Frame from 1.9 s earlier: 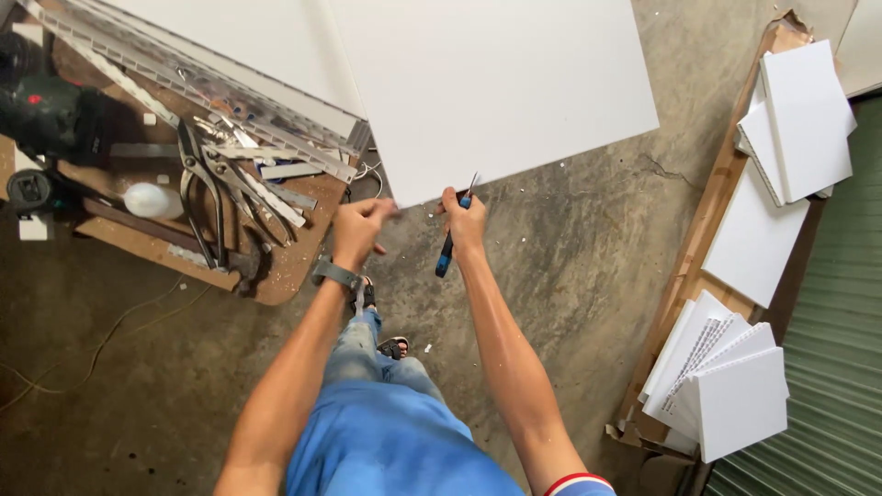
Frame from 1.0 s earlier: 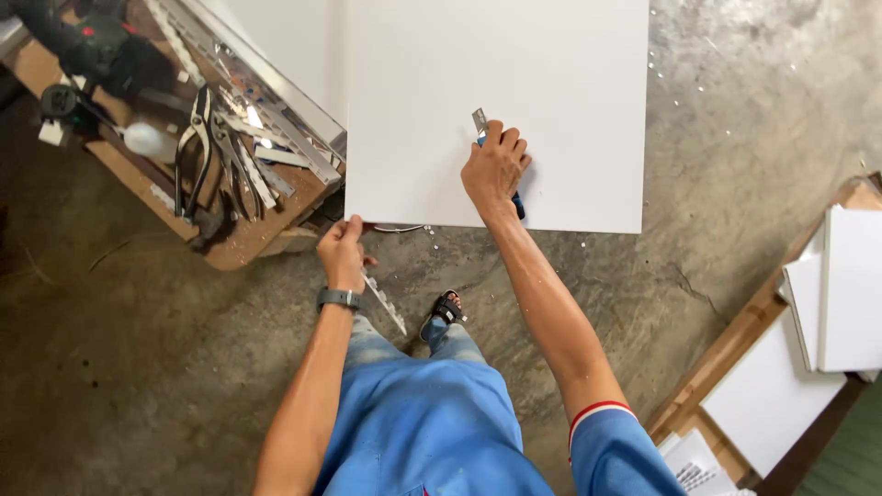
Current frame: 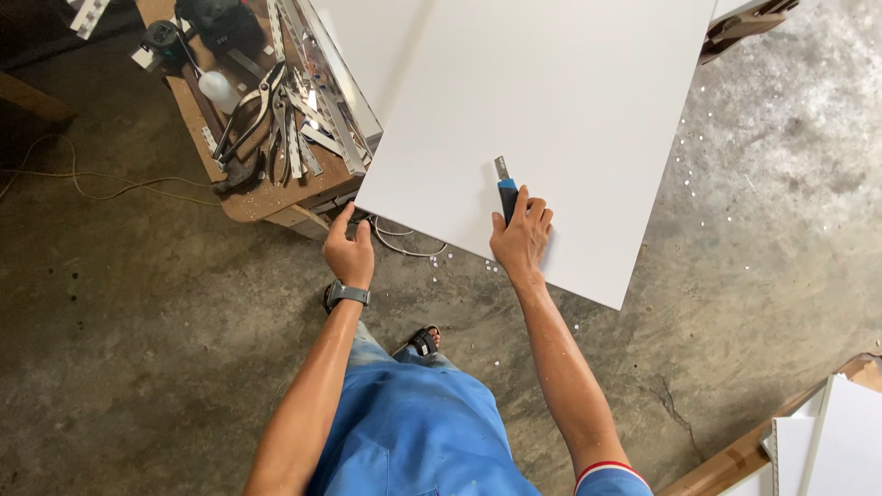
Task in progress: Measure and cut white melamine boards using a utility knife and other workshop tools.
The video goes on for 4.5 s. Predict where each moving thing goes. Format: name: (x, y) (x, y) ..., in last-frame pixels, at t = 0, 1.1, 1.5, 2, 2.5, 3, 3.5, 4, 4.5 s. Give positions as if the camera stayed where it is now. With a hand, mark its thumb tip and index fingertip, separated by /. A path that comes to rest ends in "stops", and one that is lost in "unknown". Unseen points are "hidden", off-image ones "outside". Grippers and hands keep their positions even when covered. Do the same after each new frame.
long white melamine board: (535, 117) (532, 59) (515, 87) (523, 51) (523, 51) (523, 51) (524, 37) (507, 27) (513, 13)
blue and black utility knife: (510, 200) (464, 314) (464, 314) (464, 314) (290, 242) (216, 131) (291, 129) (311, 117) (311, 117)
thin white ribbed offcut strip: hidden (370, 285) (333, 292) (349, 306) (301, 305) (282, 149) hidden hidden hidden
left hand: (360, 223)/(347, 206) (349, 216)/(327, 206) (298, 224)/(278, 218) (305, 245)/(296, 242) (260, 211)/(292, 212) (274, 100)/(276, 129) (286, 108)/(269, 103) (284, 86)/(264, 76) (313, 151)/(309, 149)
right hand: (497, 218)/(527, 189) (593, 268)/(575, 271) (541, 314)/(528, 310) (458, 258)/(494, 214) (349, 249)/(364, 213) (336, 214)/(356, 185) (498, 327)/(529, 347) (513, 294)/(517, 296) (495, 289)/(503, 294)

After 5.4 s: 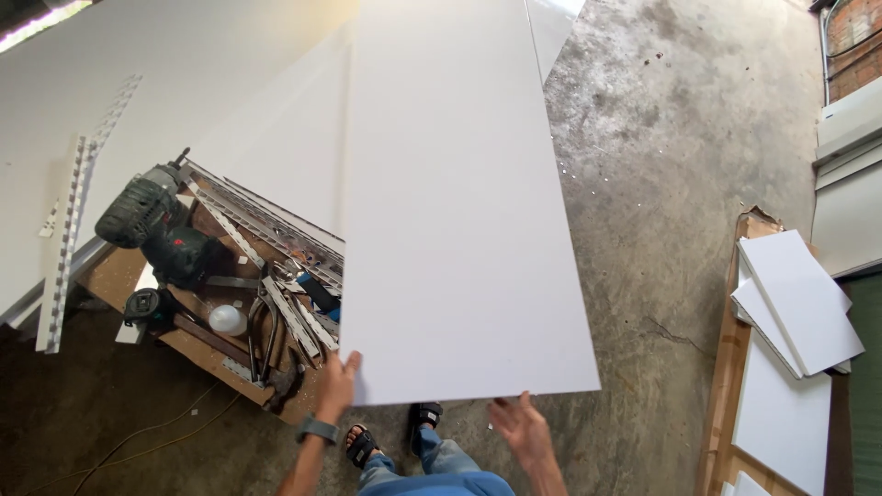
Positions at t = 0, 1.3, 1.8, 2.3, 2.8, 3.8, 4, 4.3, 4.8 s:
long white melamine board: (455, 158) (501, 113) (541, 112) (475, 111) (500, 108) (476, 152) (458, 162) (451, 164) (502, 150)
left hand: (354, 352)/(350, 364) (518, 278)/(507, 277) (451, 264)/(429, 220) (545, 303)/(529, 306) (540, 319)/(529, 315) (317, 330)/(314, 329) (302, 313)/(298, 311) (301, 313)/(304, 312) (432, 374)/(428, 380)
right hand: (525, 393)/(510, 388) (568, 283)/(560, 284) (592, 287)/(581, 292) (664, 199)/(679, 198) (678, 222)/(685, 224) (555, 374)/(561, 369) (533, 334)/(538, 329) (525, 335)/(540, 325) (631, 334)/(639, 333)

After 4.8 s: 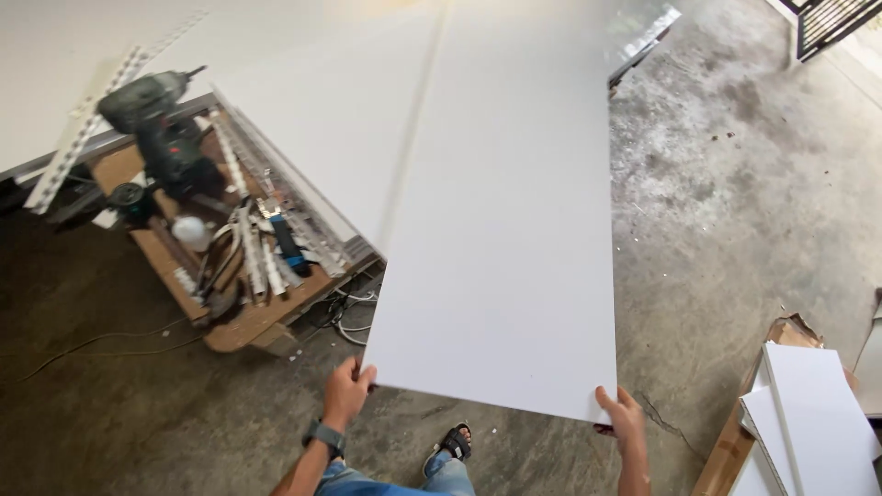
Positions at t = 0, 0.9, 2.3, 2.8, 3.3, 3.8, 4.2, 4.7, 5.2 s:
long white melamine board: (510, 165) (563, 101) (569, 66) (560, 73) (536, 89) (524, 49) (514, 37) (504, 33) (485, 33)
left hand: (373, 368)/(369, 373) (550, 265)/(545, 253) (329, 115)/(293, 112) (355, 181)/(335, 192) (346, 267)/(339, 285) (357, 235)/(346, 255) (355, 220)/(341, 231) (353, 209)/(355, 224) (343, 183)/(337, 184)
right hand: (599, 387)/(610, 389) (710, 298)/(685, 301) (742, 141)/(732, 146) (722, 106)/(713, 114) (665, 88)/(661, 96) (642, 56)/(632, 71) (549, 100)/(582, 107) (545, 83)/(581, 90) (521, 125)/(550, 125)

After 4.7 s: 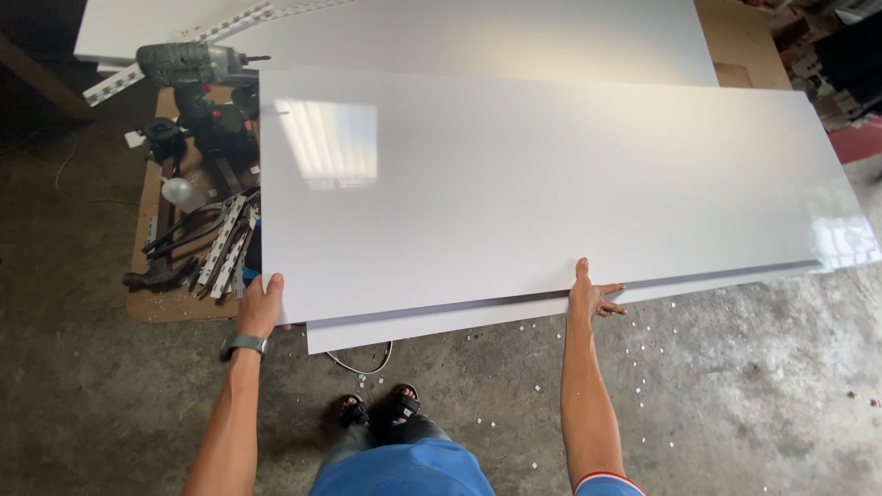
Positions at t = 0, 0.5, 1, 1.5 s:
long white melamine board: (551, 190) (529, 180) (493, 191) (472, 214)
left hand: (277, 274)/(281, 284) (304, 239)/(306, 234) (320, 258)/(313, 249) (305, 275)/(301, 264)
right hand: (582, 257)/(625, 285) (520, 285)/(559, 303) (391, 308)/(433, 321) (325, 358)/(374, 365)

